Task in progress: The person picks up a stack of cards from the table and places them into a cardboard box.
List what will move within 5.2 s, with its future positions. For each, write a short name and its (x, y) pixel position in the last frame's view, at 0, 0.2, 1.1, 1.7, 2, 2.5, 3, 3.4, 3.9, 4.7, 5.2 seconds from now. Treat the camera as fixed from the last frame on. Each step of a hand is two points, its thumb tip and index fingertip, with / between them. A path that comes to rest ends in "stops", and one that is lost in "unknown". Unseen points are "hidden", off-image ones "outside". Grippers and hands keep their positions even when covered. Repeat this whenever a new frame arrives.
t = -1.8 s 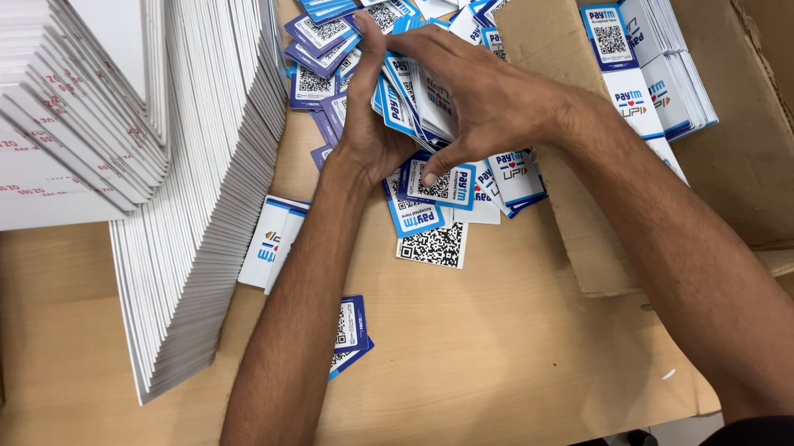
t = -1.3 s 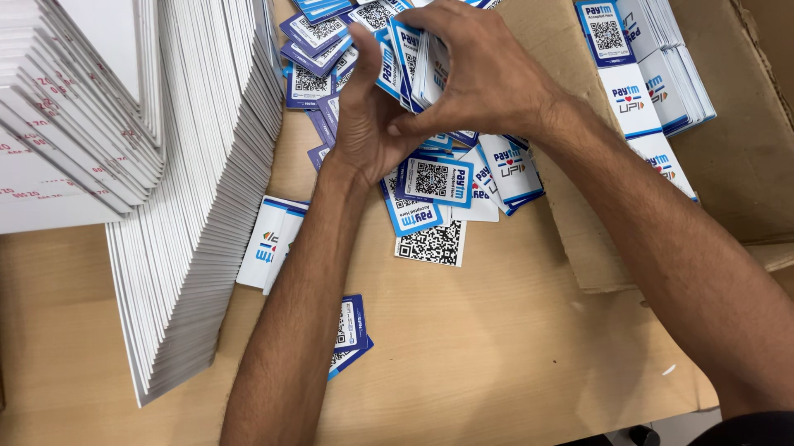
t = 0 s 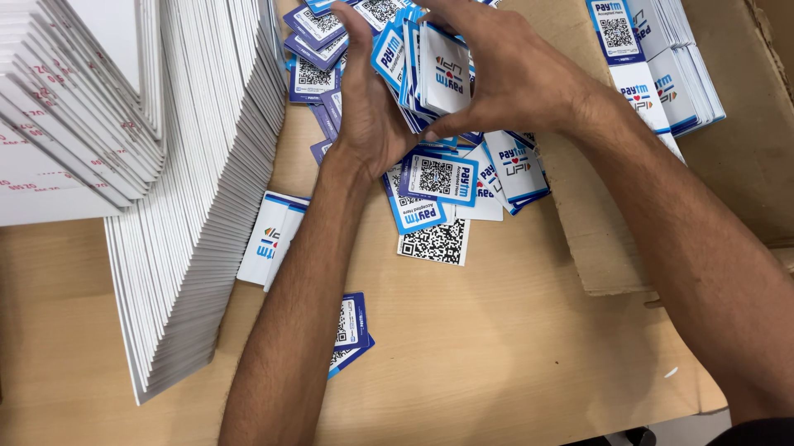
stack of Paytm cards: (429, 68) (435, 69) (422, 70) (426, 93) (425, 88) (434, 98) (466, 142) (473, 201) (464, 217) (477, 259) (484, 266)
left hand: (342, 16)/(438, 8) (386, 20)/(443, 21) (434, 61)/(459, 62) (395, 48)/(447, 47) (412, 56)/(447, 51) (444, 71)/(460, 51) (516, 137)/(503, 127) (517, 203)/(502, 202) (510, 221)/(481, 193) (526, 273)/(504, 218) (540, 268)/(519, 247)
right hand: (439, 140)/(419, 9) (441, 136)/(422, 11) (443, 142)/(400, 4) (430, 151)/(379, 18) (437, 146)/(381, 15) (445, 158)/(417, 26) (450, 208)/(470, 81) (457, 261)/(471, 145) (437, 286)/(462, 170) (454, 325)/(484, 203) (457, 332)/(491, 203)

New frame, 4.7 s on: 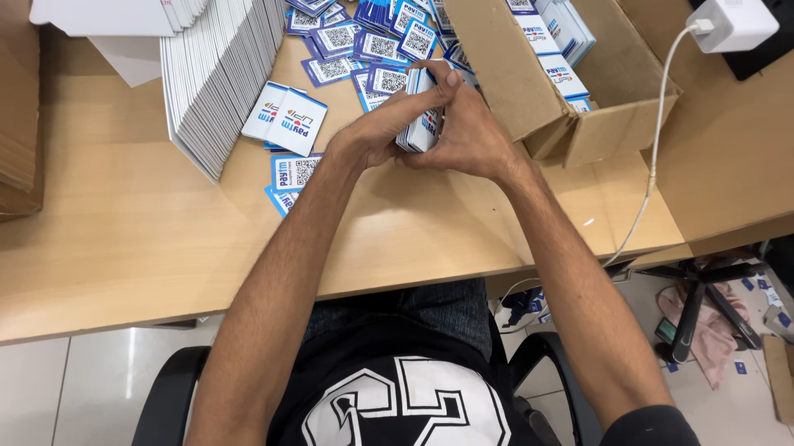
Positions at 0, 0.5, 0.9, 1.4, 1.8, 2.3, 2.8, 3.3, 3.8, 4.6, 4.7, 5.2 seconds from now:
stack of Paytm cards: (421, 111) (425, 112) (427, 110) (439, 107) (441, 82) (426, 75) (418, 72) (414, 74) (412, 76) (418, 74) stops
left hand: (444, 80)/(443, 110) (453, 79)/(452, 120) (453, 78)/(458, 118) (466, 71)/(473, 108) (455, 33)/(475, 66) (424, 25)/(455, 62) (425, 33)/(448, 64) (417, 29)/(441, 62) (419, 32)/(441, 62) (424, 44)/(435, 57) stops
right hand: (408, 164)/(420, 64) (411, 166)/(425, 63) (411, 167)/(433, 61) (424, 166)/(442, 58) (429, 135)/(443, 23) (417, 127)/(426, 37) (409, 122)/(409, 28) (518, 47)/(498, 20) (590, 72)/(600, 64) (497, 48)/(506, 18) (458, 76)/(465, 30) (420, 113)/(417, 38)

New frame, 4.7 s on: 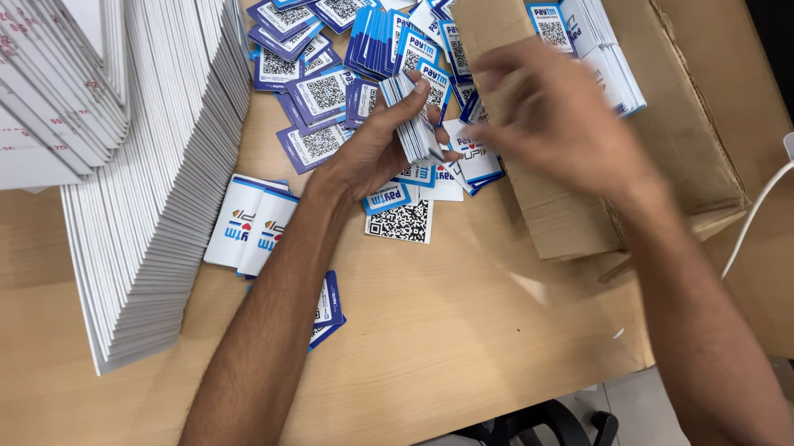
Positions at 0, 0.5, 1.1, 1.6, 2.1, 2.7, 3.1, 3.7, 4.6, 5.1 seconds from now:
stack of Paytm cards: (412, 118) (410, 117) (333, 84) (326, 82) (326, 84) (362, 96) (355, 83) (374, 97) (363, 94) (374, 83)
batch of blue Paytm QR cards: (382, 43) (382, 43) (382, 43) (366, 30) outside (376, 72) (369, 73) (395, 87) hidden hidden
left hand: (421, 86)/(431, 83) (428, 97)/(434, 87) (351, 61)/(349, 25) (342, 57)/(336, 25) (343, 57)/(331, 30) (299, 28)/(406, 27) (332, 30)/(388, 49) (381, 64)/(402, 72) (382, 64)/(381, 52) (393, 67)/(368, 43)
right hand: (471, 139)/(483, 70) (415, 180)/(412, 69) (417, 108)/(421, 48) (388, 55)/outside (399, 18)/outside (391, 85)/(368, 15) (377, 74)/outside (381, 164)/(347, 24) (366, 174)/(385, 20) (379, 156)/(399, 61)

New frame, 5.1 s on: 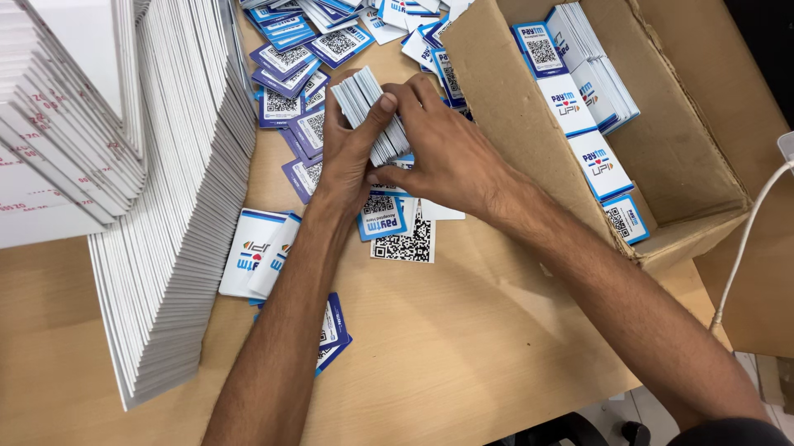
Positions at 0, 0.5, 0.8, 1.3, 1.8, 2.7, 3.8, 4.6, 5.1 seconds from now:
stack of Paytm cards: (370, 115) (369, 118) (380, 123) (383, 127) (385, 129) (371, 139) stops
batch of blue Paytm QR cards: hidden hidden hidden (401, 124) (403, 125) (408, 103) (623, 143) (625, 151) (625, 150)
left hand: (385, 101)/(363, 78) (365, 87)/(368, 76) (388, 99)/(382, 84) (396, 108)/(393, 81) (394, 104)/(392, 83) (389, 109)/(392, 81) (396, 139)/(394, 95) stops
right hand: (378, 182)/(391, 94) (373, 189)/(387, 81) (396, 188)/(369, 64) (415, 181)/(374, 79) (414, 184)/(384, 80) (403, 120)/(425, 81) (629, 173)/(669, 140) (622, 182)/(698, 167) (628, 179)/(678, 167)

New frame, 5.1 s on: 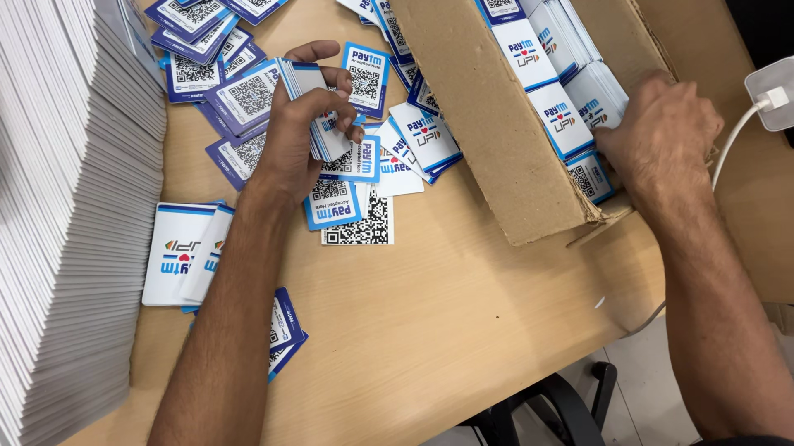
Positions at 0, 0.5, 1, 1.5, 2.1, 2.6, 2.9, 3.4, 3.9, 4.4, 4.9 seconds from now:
stack of Paytm cards: (313, 110) (314, 111) (317, 112) (318, 114) (315, 109) (263, 96) (253, 93) (251, 90) (255, 90) (258, 90) (272, 91)
small bunch of Paytm QR cards: (365, 78) (365, 78) (365, 78) (365, 78) (365, 78) (365, 78) (339, 76) (325, 85) (342, 123) (352, 122) (380, 40)
purple and blue Paytm QR card: (347, 159) (347, 159) (347, 159) (347, 159) (347, 159) (347, 159) (347, 159) (347, 156) (352, 214) (344, 229) (328, 244)
light blue Paytm QR card: (331, 202) (331, 202) (331, 202) (331, 202) (331, 202) (331, 202) (331, 202) (331, 202) (334, 251) (320, 262) (299, 274)
white card with large QR code: (359, 221) (359, 221) (359, 221) (359, 221) (359, 221) (359, 221) (359, 221) (359, 221) (356, 261) (329, 287) (295, 277)
left hand: (343, 106)/(335, 51) (343, 106)/(336, 51) (345, 109)/(338, 55) (347, 113)/(337, 56) (344, 75)/(336, 52) (243, 43)/(277, 15) (236, 45)/(257, 11) (241, 47)/(246, 5) (249, 55)/(242, 9) (256, 63)/(240, 12) (261, 56)/(254, 16)
right hand: (599, 131)/(650, 113) (596, 124)/(638, 123) (577, 92)/(612, 73) (583, 78)/(561, 60) (571, 75)/(561, 52) (399, 80)/(387, 54) (346, 116)/(338, 41) (325, 126)/(328, 46) (353, 164)/(371, 136) (355, 169)/(378, 131) (365, 69)/(382, 25)

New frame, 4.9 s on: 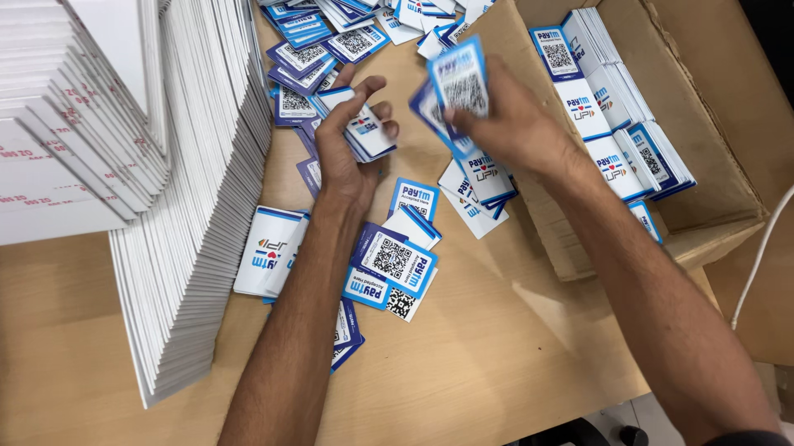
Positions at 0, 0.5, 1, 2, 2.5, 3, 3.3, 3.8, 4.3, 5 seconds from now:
stack of Paytm cards: (357, 124) (373, 125) (375, 126) (366, 123) (378, 137) (392, 145) (397, 147) (367, 122) (390, 145) (391, 145)
small bunch of Paytm QR cards: (457, 89) (381, 110) (383, 128) hidden hidden hidden hidden hidden hidden hidden
purple and blue Paytm QR card: (395, 259) (395, 259) (395, 259) (465, 128) (399, 138) (403, 155) (405, 153) hidden hidden hidden
light blue Paytm QR card: (367, 284) (367, 284) (367, 284) (422, 109) (366, 97) (373, 92) (392, 92) (351, 72) hidden hidden
left hand: (358, 95)/(351, 62) (380, 90)/(401, 81) (380, 87)/(404, 89) (364, 92)/(364, 69) (376, 97)/(383, 78) (395, 103)/(409, 99) (419, 118)/(423, 107) (353, 75)/(381, 92) (421, 127)/(419, 112) (366, 80)/(411, 116)
right hand: (444, 113)/(461, 77) (404, 124)/(409, 89) (394, 190)/(397, 70) (433, 129)/(461, 94) (398, 119)/(399, 99) (403, 114)/(417, 108) (415, 109)/(421, 107) (361, 231)/(384, 78) (358, 218)/(392, 78) (366, 213)/(400, 91)

